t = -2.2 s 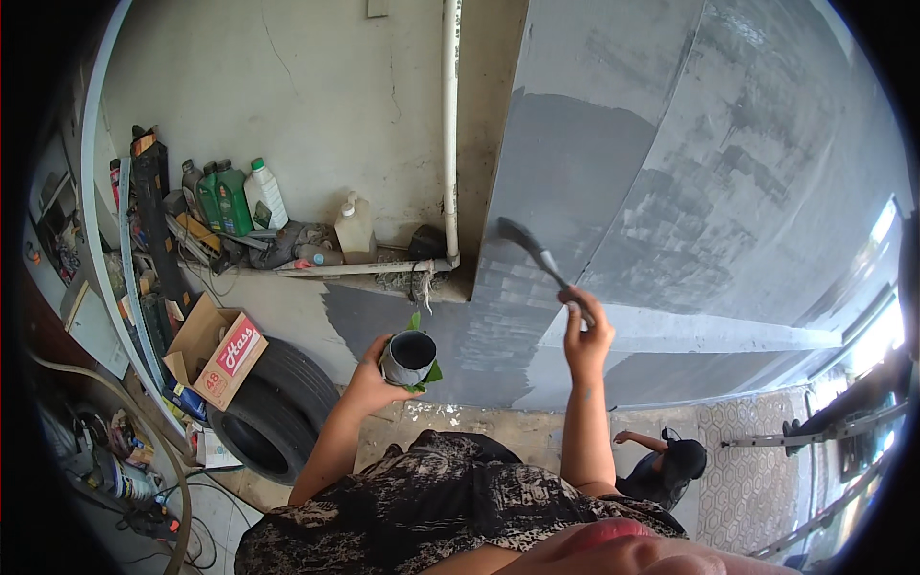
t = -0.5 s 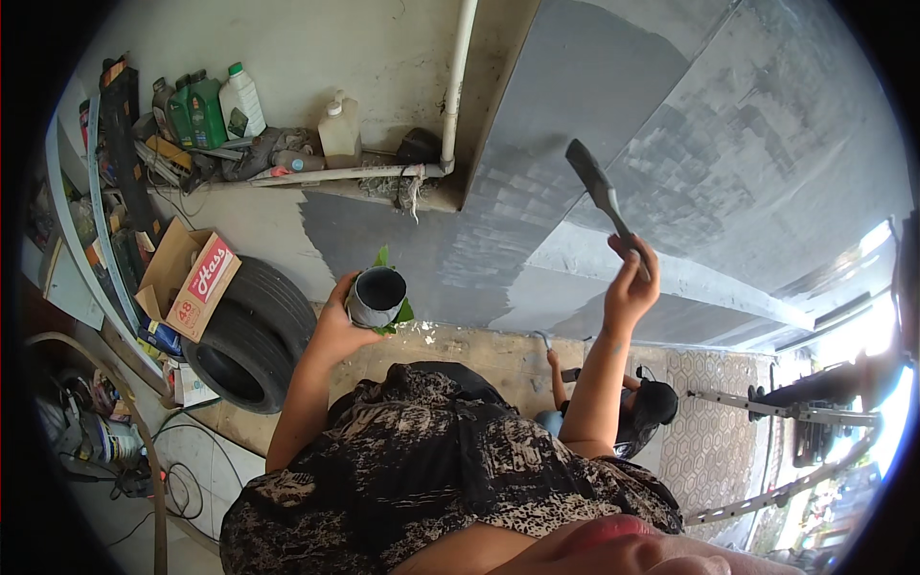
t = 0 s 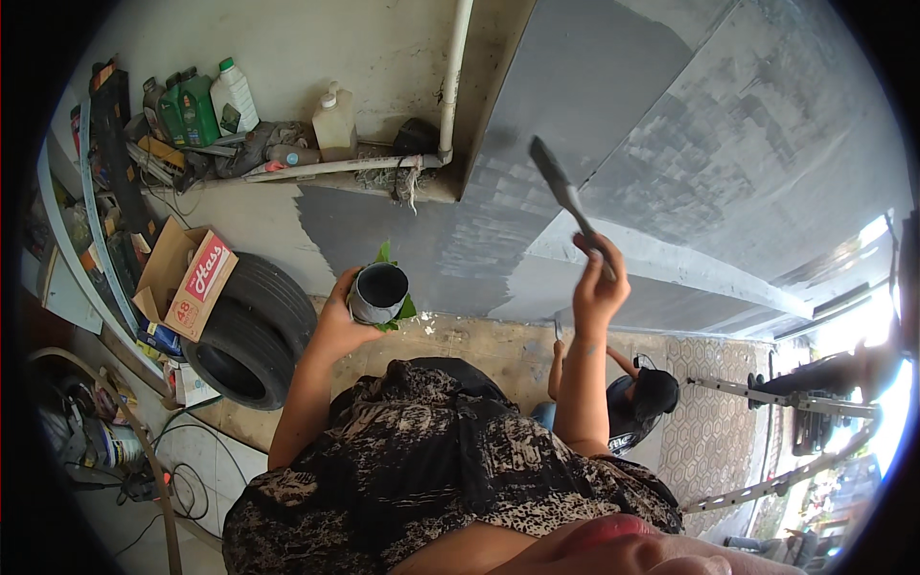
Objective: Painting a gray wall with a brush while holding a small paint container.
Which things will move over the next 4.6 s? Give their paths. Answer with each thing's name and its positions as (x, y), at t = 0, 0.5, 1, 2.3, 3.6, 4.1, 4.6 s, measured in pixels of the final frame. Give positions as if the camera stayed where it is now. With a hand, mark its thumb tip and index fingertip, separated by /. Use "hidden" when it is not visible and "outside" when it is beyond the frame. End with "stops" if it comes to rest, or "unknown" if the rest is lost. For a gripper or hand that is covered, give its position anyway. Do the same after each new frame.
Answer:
gray paintbrush: (568, 197) (559, 193) (507, 176) (567, 173) (643, 209) (636, 219) (625, 209)
small paint cup with green leaf wrap: (379, 292) (363, 297) (340, 287) (357, 266) (444, 276) (450, 276) (416, 274)
left hand: (391, 334)/(366, 270) (375, 336)/(350, 274) (352, 324)/(326, 263) (372, 302)/(350, 244) (460, 314)/(442, 256) (465, 314)/(447, 252) (433, 316)/(413, 249)
right hand: (597, 250)/(597, 233) (581, 244)/(583, 229) (532, 228)/(535, 211) (583, 222)/(588, 209) (645, 253)/(652, 242) (639, 260)/(643, 249) (631, 255)/(636, 242)

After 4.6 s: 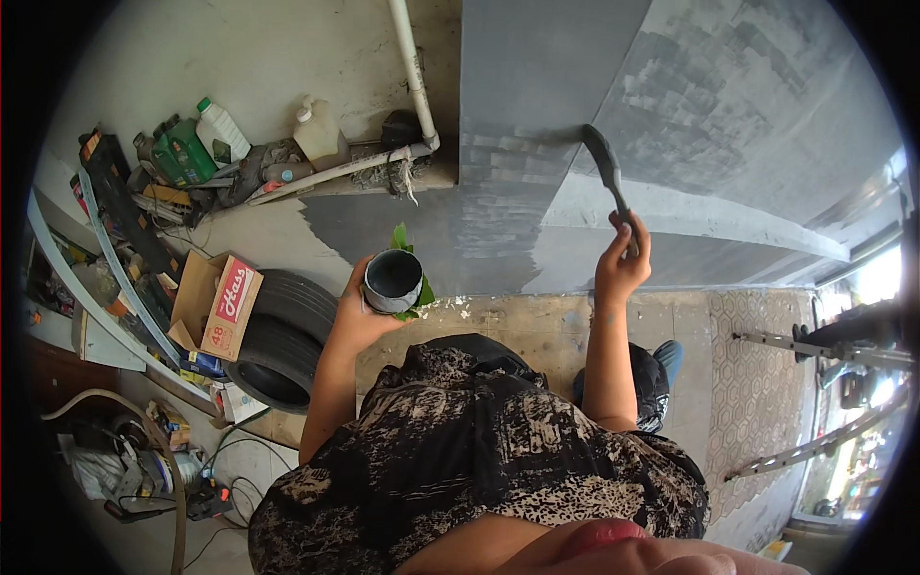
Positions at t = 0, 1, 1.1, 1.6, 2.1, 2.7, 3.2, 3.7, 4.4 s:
gray paintbrush: (611, 175) (472, 163) (452, 176) (452, 178) (440, 179) (528, 151) (572, 169) (598, 173) (640, 172)
small paint cup with green leaf wrap: (394, 282) (325, 282) (324, 282) (338, 272) (342, 274) (408, 262) (488, 292) (527, 307) (527, 317)
left hand: (416, 321)/(388, 257) (339, 314)/(316, 262) (337, 313)/(314, 263) (348, 307)/(328, 249) (357, 311)/(337, 255) (434, 308)/(411, 244) (516, 331)/(500, 286) (553, 339)/(541, 306) (554, 347)/(538, 311)
right hand: (625, 227)/(629, 212) (496, 212)/(500, 197) (479, 221)/(481, 205) (479, 228)/(477, 211) (474, 229)/(471, 212) (539, 201)/(545, 184) (578, 220)/(583, 205) (605, 222)/(615, 207) (632, 216)/(640, 202)

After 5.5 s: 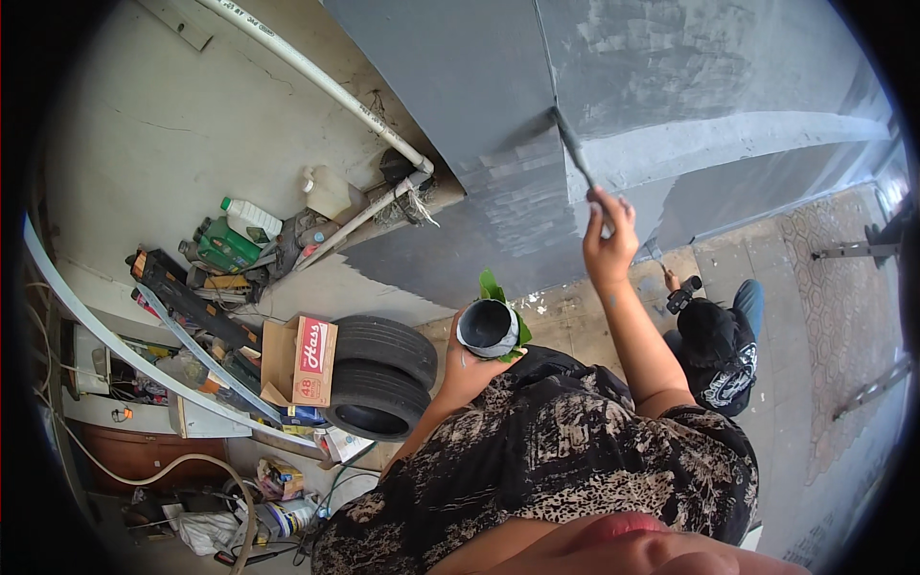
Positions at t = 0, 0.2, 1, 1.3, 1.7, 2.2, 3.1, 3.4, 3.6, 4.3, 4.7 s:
gray paintbrush: (578, 158) (544, 172) (599, 156) (598, 150) (586, 170) (602, 167) (738, 356) (715, 312) (671, 273) (550, 220) (545, 228)
small paint cup with green leaf wrap: (489, 328) (500, 323) (503, 323) (499, 319) (489, 318) (504, 316) (723, 345) (691, 298) (619, 265) (453, 255) (455, 262)
left hand: (524, 356)/(489, 308) (533, 354)/(500, 303) (534, 354)/(503, 303) (527, 352)/(498, 299) (516, 350)/(485, 296) (535, 343)/(516, 299) (712, 388)/(730, 345) (688, 345)/(700, 304) (631, 311)/(635, 270) (484, 283)/(466, 243) (488, 285)/(464, 248)
right hand: (595, 206)/(597, 190) (571, 216)/(571, 197) (616, 201)/(618, 186) (621, 192)/(623, 177) (619, 205)/(619, 193) (639, 201)/(634, 190) (751, 385)/(742, 369) (725, 345)/(719, 331) (683, 304)/(680, 287) (552, 260)/(549, 249) (550, 256)/(550, 256)

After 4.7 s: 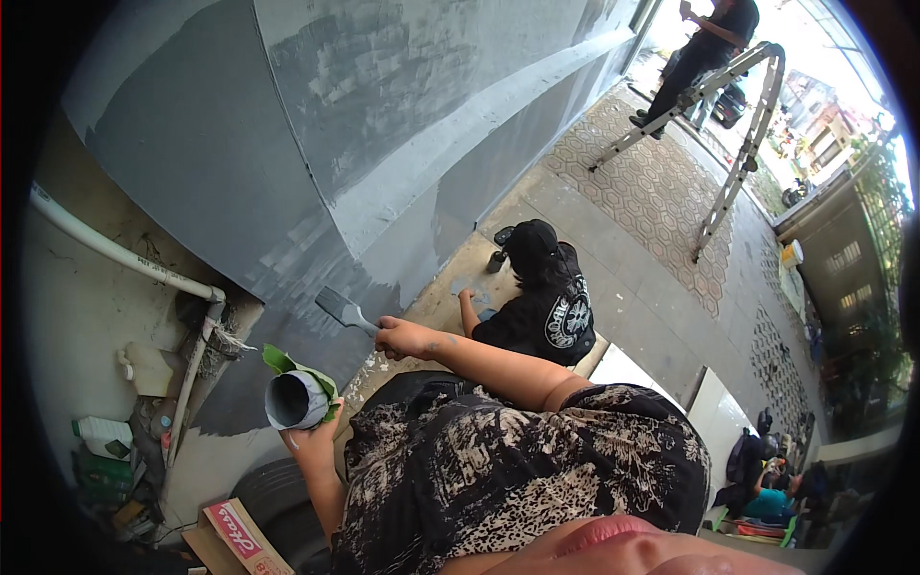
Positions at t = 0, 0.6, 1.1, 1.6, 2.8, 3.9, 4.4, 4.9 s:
gray paintbrush: (352, 315) (354, 321) (349, 316) (317, 285) (343, 314) (309, 361) (298, 377) (299, 383)
small paint cup with green leaf wrap: (298, 400) (328, 391) (335, 412) (318, 450) (324, 472) (308, 501) stops
left hand: (339, 402)/(296, 382) (370, 398)/(330, 377) (371, 422)/(316, 397) (354, 454)/(294, 435) (359, 479)/(297, 462) (339, 509)/(283, 490) stops
right hand: (373, 337)/(373, 337) (371, 341)/(376, 340) (364, 331)/(373, 335) (332, 308)/(340, 311) (354, 334)/(364, 334) (324, 381)/(335, 380) (314, 395)/(325, 396) (316, 400)/(326, 399)

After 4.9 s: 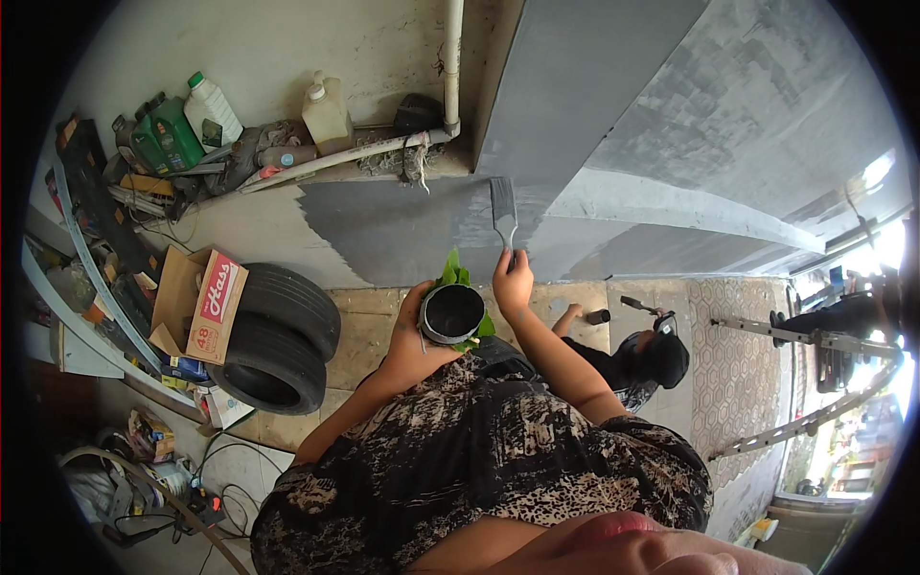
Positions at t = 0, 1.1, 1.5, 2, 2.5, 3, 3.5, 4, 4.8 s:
gray paintbrush: (505, 223) (492, 228) (540, 219) (552, 210) (514, 203) (484, 228) (513, 231) (561, 226) (558, 187)
small paint cup with green leaf wrap: (453, 313) (444, 320) (453, 312) (458, 303) (463, 300) (457, 300) (457, 300) (474, 296) (518, 257)
left hand: (470, 346)/(435, 283) (460, 351)/(428, 291) (469, 344)/(437, 282) (473, 335)/(443, 275) (475, 332)/(449, 275) (469, 334)/(440, 273) (472, 334)/(446, 275) (492, 332)/(465, 272) (533, 287)/(508, 231)
right hand: (505, 247)/(509, 254) (500, 255)/(508, 257) (539, 244)/(545, 247) (550, 233)/(555, 237) (528, 234)/(532, 232) (504, 254)/(507, 250) (528, 257)/(532, 253) (562, 250)/(568, 249) (552, 226)/(566, 209)

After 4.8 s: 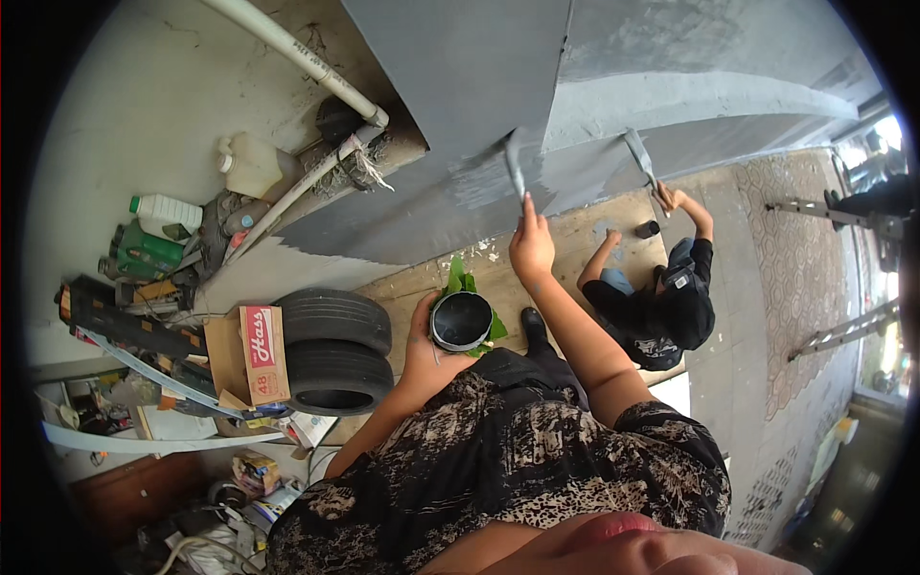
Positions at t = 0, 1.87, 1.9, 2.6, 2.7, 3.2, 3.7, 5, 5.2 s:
gray paintbrush: (516, 172) (537, 188) (530, 185) (463, 215) (493, 208) (490, 213) (438, 242) (509, 205) (469, 220)
small paint cup with green leaf wrap: (461, 322) (464, 344) (462, 344) (444, 348) (443, 348) (438, 350) (424, 350) (430, 359) (435, 357)
left hand: (488, 351)/(441, 293) (486, 370)/(450, 312) (484, 371)/(448, 312) (464, 376)/(425, 316) (464, 376)/(424, 316) (459, 377)/(420, 319) (448, 378)/(407, 321) (455, 385)/(416, 329) (460, 385)/(422, 326)
right hand: (524, 225)/(535, 197) (527, 224)/(539, 210) (519, 223)/(529, 209) (472, 252)/(477, 234) (481, 249)/(491, 231) (476, 258)/(484, 239) (466, 268)/(464, 250) (515, 244)/(520, 224) (495, 258)/(494, 239)

